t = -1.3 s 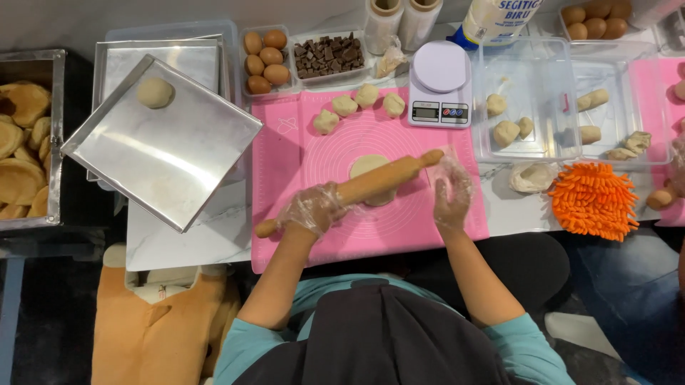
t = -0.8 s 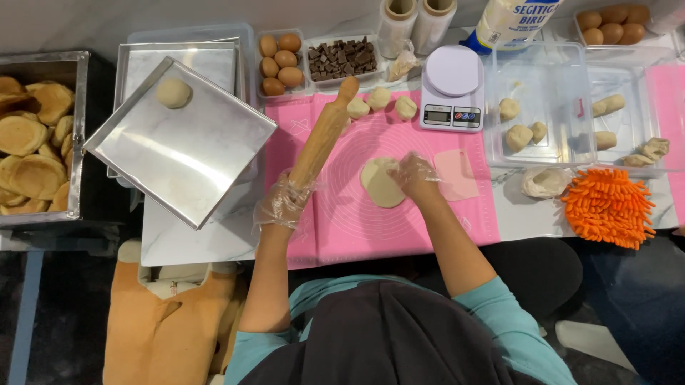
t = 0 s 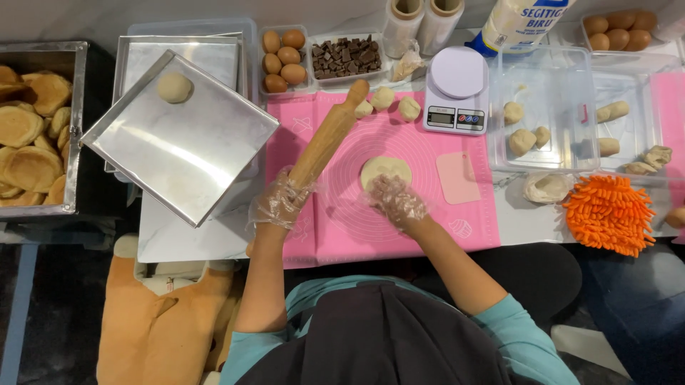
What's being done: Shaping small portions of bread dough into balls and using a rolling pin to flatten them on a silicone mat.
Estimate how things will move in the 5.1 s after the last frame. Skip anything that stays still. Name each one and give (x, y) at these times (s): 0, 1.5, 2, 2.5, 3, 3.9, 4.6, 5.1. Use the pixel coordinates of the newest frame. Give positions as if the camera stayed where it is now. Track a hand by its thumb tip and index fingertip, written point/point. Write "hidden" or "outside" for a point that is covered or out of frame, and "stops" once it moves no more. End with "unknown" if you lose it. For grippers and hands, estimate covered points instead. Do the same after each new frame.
wooden rolling pin: (308, 168) (357, 189) (362, 162) (363, 171) (361, 159) (356, 174) (361, 194) (361, 173)
flattened piece of dough: (385, 179) (385, 174) (387, 160) (381, 178) (387, 178) (384, 172) stops
left hand: (311, 187)/(294, 172) (359, 213)/(354, 180) (359, 168)/(345, 158) (360, 185)/(350, 167) (356, 176)/(354, 148) (344, 202)/(349, 167) (361, 216)/(353, 184) (361, 213)/(352, 178)
right hand: (378, 196)/(375, 184) (412, 194)/(423, 174) (401, 143)/(413, 120) (382, 179)/(384, 168) (395, 206)/(399, 195) (429, 151)/(431, 144) (423, 203)/(427, 182) (414, 157)/(419, 147)

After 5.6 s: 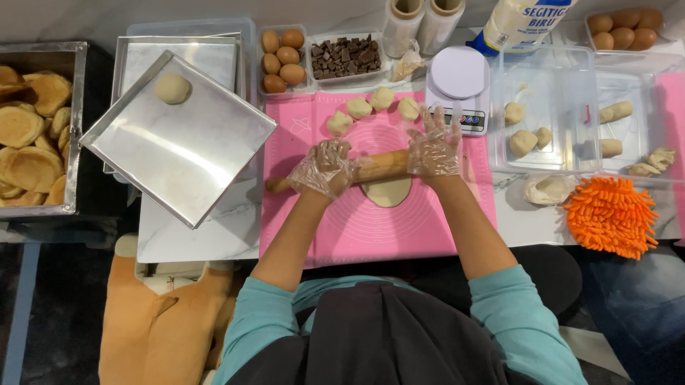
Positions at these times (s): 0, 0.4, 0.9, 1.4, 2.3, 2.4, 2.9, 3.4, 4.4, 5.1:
wooden rolling pin: (362, 169) (364, 193) (366, 173) (367, 170) (349, 177) (332, 166) (274, 181) stops
left hand: (367, 213)/(356, 176) (370, 219)/(359, 183) (374, 185)/(360, 148) (366, 198)/(352, 165) (346, 214)/(338, 188) (339, 213)/(327, 186) (302, 208)/(275, 181) (293, 198)/(259, 177) (365, 179)/(366, 143) (363, 203)/(355, 169)
right hand: (406, 131)/(414, 106) (420, 194)/(424, 168) (407, 147)/(419, 125) (409, 155)/(413, 140) (415, 166)/(419, 159) (376, 181)/(379, 160) (387, 187)/(411, 154) (379, 212)/(415, 168) (388, 218)/(413, 163) (369, 206)/(404, 158)

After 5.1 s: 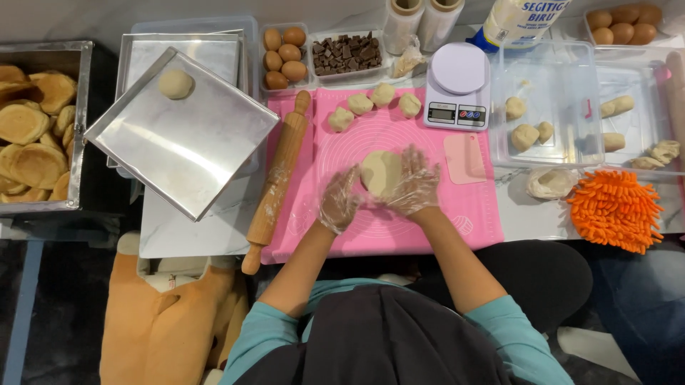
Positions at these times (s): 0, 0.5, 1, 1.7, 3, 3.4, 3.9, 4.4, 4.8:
left hand: (365, 199)/(357, 167) (374, 194)/(369, 160) (371, 214)/(368, 186) (380, 166)/(378, 142) (377, 225)/(381, 202) (383, 229)/(381, 196) (380, 196)/(370, 153) (368, 182)/(362, 145) (349, 168)/(350, 143)
right hand: (371, 203)/(405, 155) (376, 215)/(416, 172) (375, 196)/(409, 157) (381, 181)/(387, 148) (388, 206)/(413, 165) (385, 201)/(405, 158) (404, 187)/(417, 188) (426, 163)/(438, 145) (390, 169)/(403, 159)

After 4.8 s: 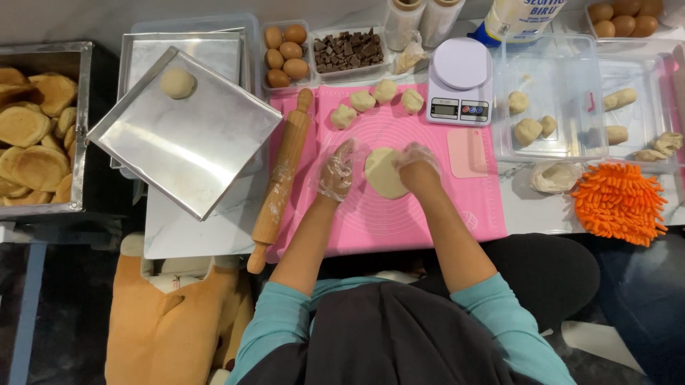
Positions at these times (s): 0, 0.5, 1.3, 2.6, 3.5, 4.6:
left hand: (350, 166)/(351, 141) (369, 182)/(376, 168) (373, 196)/(379, 163) (426, 205)/(429, 203) (326, 60)/(330, 63) (412, 168)/(406, 158)
right hand: (392, 166)/(404, 156) (387, 171)/(391, 164) (385, 187)/(395, 151) (429, 144)/(484, 127) (439, 150)/(434, 160) (443, 147)/(438, 155)

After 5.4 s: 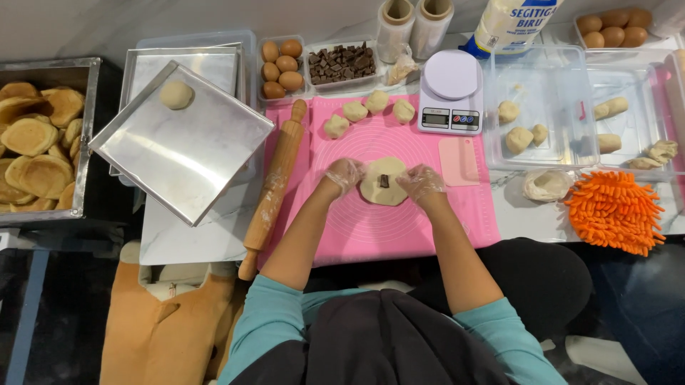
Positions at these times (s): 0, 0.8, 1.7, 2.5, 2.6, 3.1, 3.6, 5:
flattened piece of dough: (384, 181) (378, 172) (363, 172) (364, 173) (365, 174) (366, 178) stops
left hand: (367, 173)/(366, 173) (362, 173)/(360, 162) (342, 164)/(373, 153) (355, 161)/(378, 156) (360, 161)/(380, 154) (366, 163)/(391, 155) (361, 159)/(388, 164) (360, 162)/(383, 156)
right hand: (395, 182)/(406, 178) (375, 183)/(384, 174) (378, 183)/(378, 177) (377, 176)/(377, 173) (374, 178)/(375, 175) (370, 182)/(372, 177) (373, 181)/(373, 172) (407, 165)/(395, 163)

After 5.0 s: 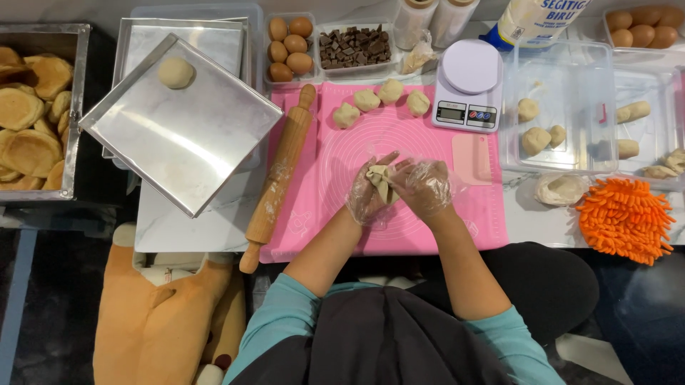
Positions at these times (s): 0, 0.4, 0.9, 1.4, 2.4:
right hand: (422, 163)/(410, 161) (381, 182)/(393, 176) (385, 173)/(400, 162) (383, 177)/(386, 177) (423, 171)/(418, 177)

